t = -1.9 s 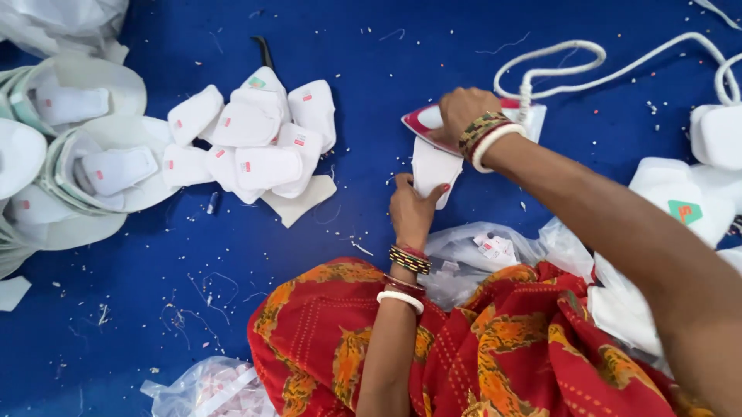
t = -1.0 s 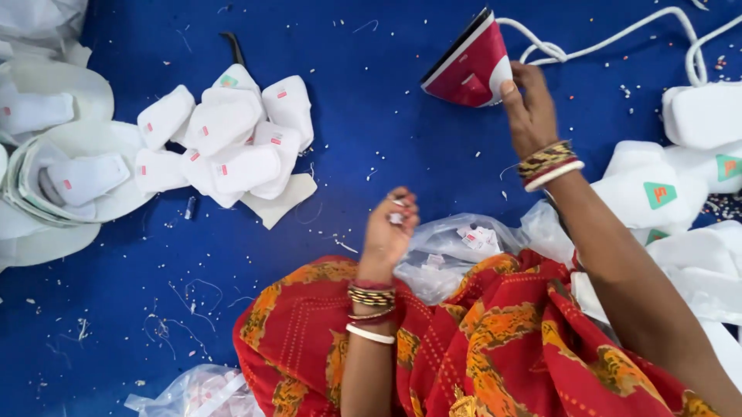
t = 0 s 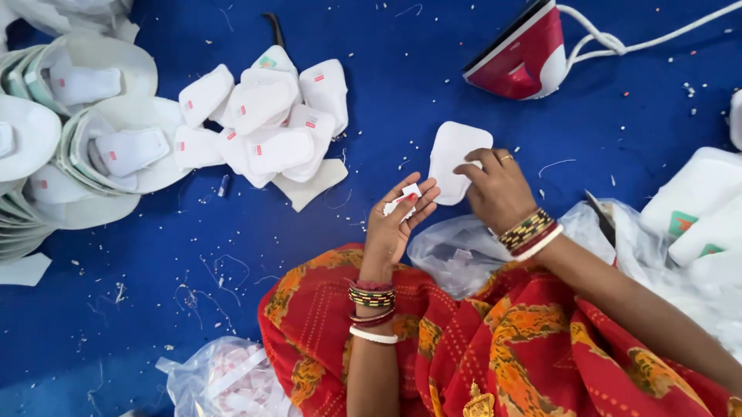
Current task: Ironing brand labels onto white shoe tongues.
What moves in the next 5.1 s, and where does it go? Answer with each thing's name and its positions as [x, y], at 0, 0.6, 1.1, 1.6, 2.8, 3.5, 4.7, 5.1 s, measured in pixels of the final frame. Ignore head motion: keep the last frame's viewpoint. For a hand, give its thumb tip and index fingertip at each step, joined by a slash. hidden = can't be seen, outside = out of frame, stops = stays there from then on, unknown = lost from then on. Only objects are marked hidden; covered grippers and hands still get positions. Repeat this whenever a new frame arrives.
pink and white electric iron: [522, 58] [522, 58] [522, 58] [522, 58] [491, 119] [485, 146] [454, 30] [449, 46]
white shoe tongue: [459, 160] [450, 161] [446, 164] [447, 161] [447, 157] [441, 172] [248, 107] [229, 111]
bunch of small red and white labels: [401, 200] [419, 207] hidden hidden hidden hidden hidden [385, 193]
left hand: [412, 194]/[418, 175] [429, 197]/[440, 185] [452, 172]/[446, 165] [452, 173]/[444, 167] [452, 171]/[451, 144] [451, 178]/[436, 167] [281, 150]/[278, 147] [384, 182]/[388, 168]
right hand: [472, 186]/[456, 173] [458, 181]/[452, 174] [460, 149]/[458, 144] [456, 149]/[444, 147] [465, 120]/[502, 95] [448, 152]/[476, 133] [484, 29]/[486, 37] [577, 115]/[580, 86]

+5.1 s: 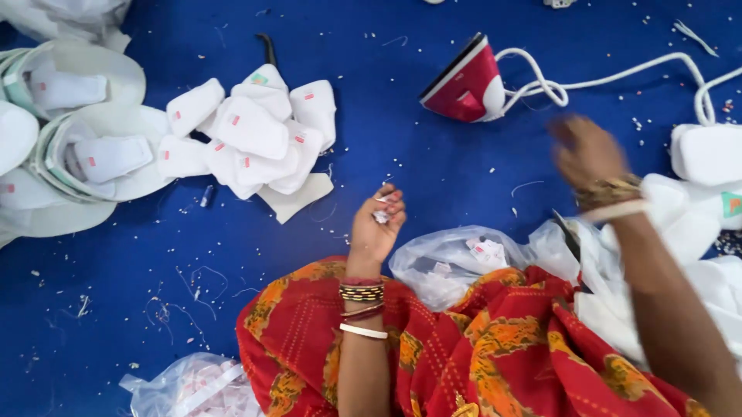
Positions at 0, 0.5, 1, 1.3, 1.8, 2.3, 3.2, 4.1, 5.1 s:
white shoe tongue: hidden hidden hidden [446, 219] [358, 196] [389, 175] [414, 174] stops
bunch of small red and white labels: [381, 213] [383, 203] [370, 188] [316, 196] [327, 197] [338, 197] [383, 195] [378, 216] [399, 208]
left hand: [381, 203]/[386, 189] [381, 197]/[394, 168] [372, 177]/[367, 161] [306, 163]/[301, 154] [342, 162]/[340, 155] [331, 180]/[320, 172] [380, 182]/[376, 163] [369, 199]/[381, 180] [407, 201]/[409, 182]

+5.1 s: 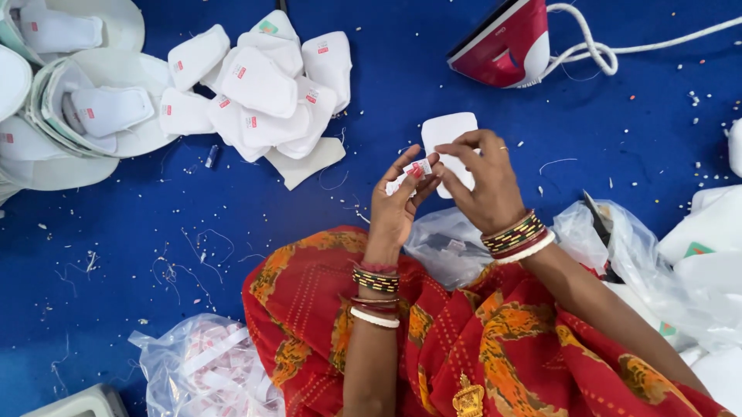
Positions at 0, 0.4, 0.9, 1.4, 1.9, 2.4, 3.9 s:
pink and white electric iron: [506, 46] [506, 46] [506, 46] [506, 46] [502, 52] [523, 118] [469, 105]
white shoe tongue: [451, 148] [451, 148] [448, 160] [447, 157] [451, 157] [446, 158] [448, 165]
left hand: [414, 171]/[417, 150] [425, 173]/[430, 160] [457, 176]/[449, 155] [456, 180]/[448, 134] [455, 178]/[447, 134] [459, 180]/[451, 135] [447, 178]/[428, 186]
right hand: [444, 165]/[444, 147] [440, 172]/[442, 164] [461, 134]/[453, 131] [452, 122]/[453, 116] [513, 79]/[553, 48] [492, 133]/[530, 101] [427, 110]/[460, 87]

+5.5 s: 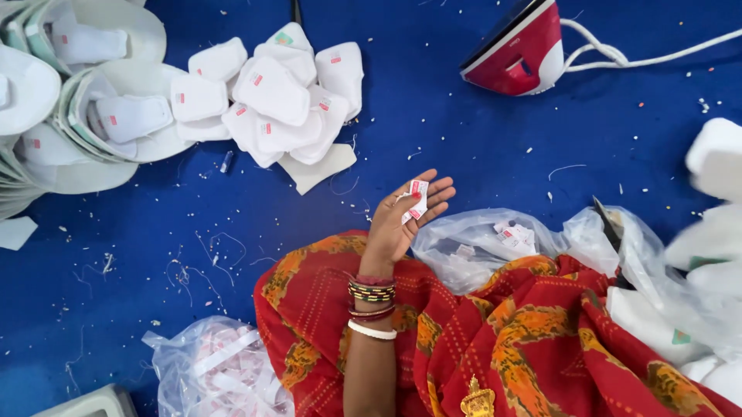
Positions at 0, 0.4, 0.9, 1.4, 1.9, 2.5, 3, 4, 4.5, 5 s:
pink and white electric iron: [518, 54] [518, 54] [518, 54] [518, 54] [518, 54] [518, 54] [523, 92] [506, 127] [515, 110] [507, 45]
white shoe tongue: hidden [472, 167] [465, 156] [476, 162] [474, 159] [468, 155] [471, 156] [464, 161] [470, 161] [209, 75]
bunch of small red and white labels: [414, 200] [411, 199] [418, 199] [431, 194] hidden hidden hidden hidden hidden [276, 194]
left hand: [417, 192]/[433, 172] [421, 183]/[435, 179] [439, 190]/[448, 187] [451, 184]/[450, 185] [470, 183]/[459, 171] [473, 185]/[482, 146] [472, 184]/[481, 145] [469, 179]/[435, 163] [463, 175]/[435, 170] [272, 171]/[274, 159]

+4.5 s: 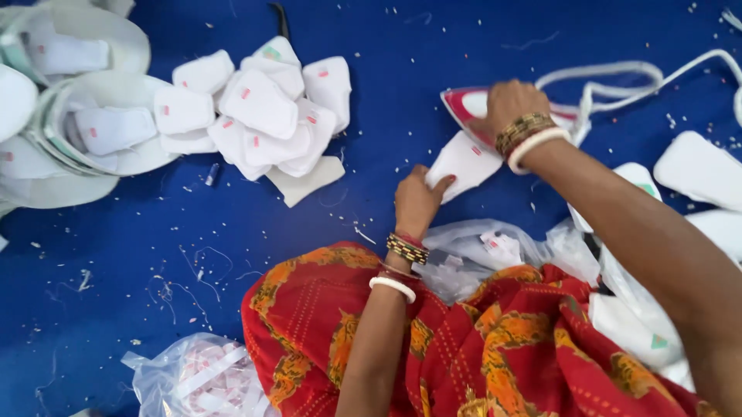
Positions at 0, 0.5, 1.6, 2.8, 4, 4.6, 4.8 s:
pink and white electric iron: [504, 116] [496, 54] [506, 68] [506, 68] [506, 148] [494, 156] [479, 136]
white shoe tongue: [464, 164] [209, 84] stops
white shoe tongue: [626, 188] [626, 188] [513, 136] [467, 163] [467, 162] [458, 175] [458, 173]
bunch of small red and white labels: hidden [269, 200] [401, 208] hidden hidden hidden hidden
left hand: [455, 179]/[428, 175] [266, 177]/[267, 165] [402, 205]/[410, 177] [455, 181]/[460, 160] [453, 187]/[467, 158] [451, 188]/[420, 166] [451, 188]/[423, 169]
right hand: [467, 126]/[503, 110] [520, 51]/[510, 62] [545, 157]/[542, 147] [469, 157]/[472, 150] [473, 142]/[507, 133] [447, 160]/[484, 154] [436, 139]/[469, 134]

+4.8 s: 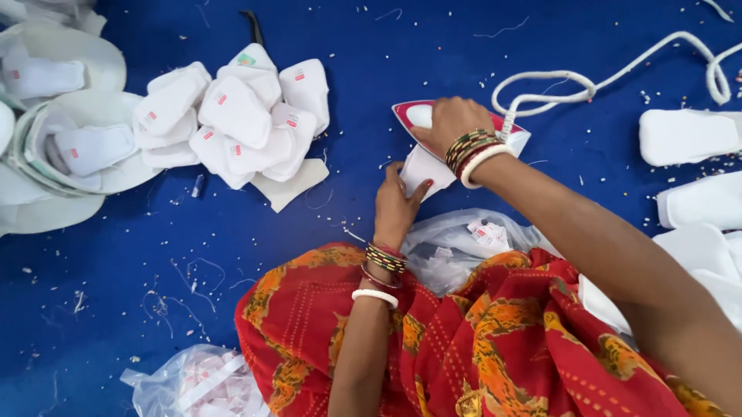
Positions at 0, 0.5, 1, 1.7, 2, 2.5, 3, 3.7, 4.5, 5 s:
pink and white electric iron: [454, 127] [457, 122] [484, 62] [474, 66] [474, 66] [474, 66] [474, 66] [476, 64] [472, 127] [458, 145]
white shoe tongue: [428, 169] [430, 175] [209, 149] stops
white shoe tongue: [689, 137] [689, 137] [689, 137] [632, 139] [437, 180] [437, 179] [440, 173] [447, 171] [441, 173] [433, 185]
bunch of small red and white labels: hidden hidden [277, 214] [378, 209] [381, 200] [399, 201] hidden hidden hidden hidden
left hand: [432, 182]/[404, 165] [422, 183]/[397, 180] [274, 195]/[272, 187] [377, 205]/[391, 173] [388, 197]/[391, 176] [401, 187]/[408, 183] [440, 184]/[439, 167] [439, 189]/[446, 164] [438, 188]/[435, 169] [437, 191]/[407, 181]
right hand: [412, 135]/[446, 126] [425, 129]/[458, 113] [516, 69]/[500, 64] [626, 128]/[643, 106] [448, 166]/[471, 139] [428, 184]/[424, 179] [451, 160]/[452, 153] [484, 94]/[505, 62] [436, 137]/[464, 119] [423, 155]/[452, 137]

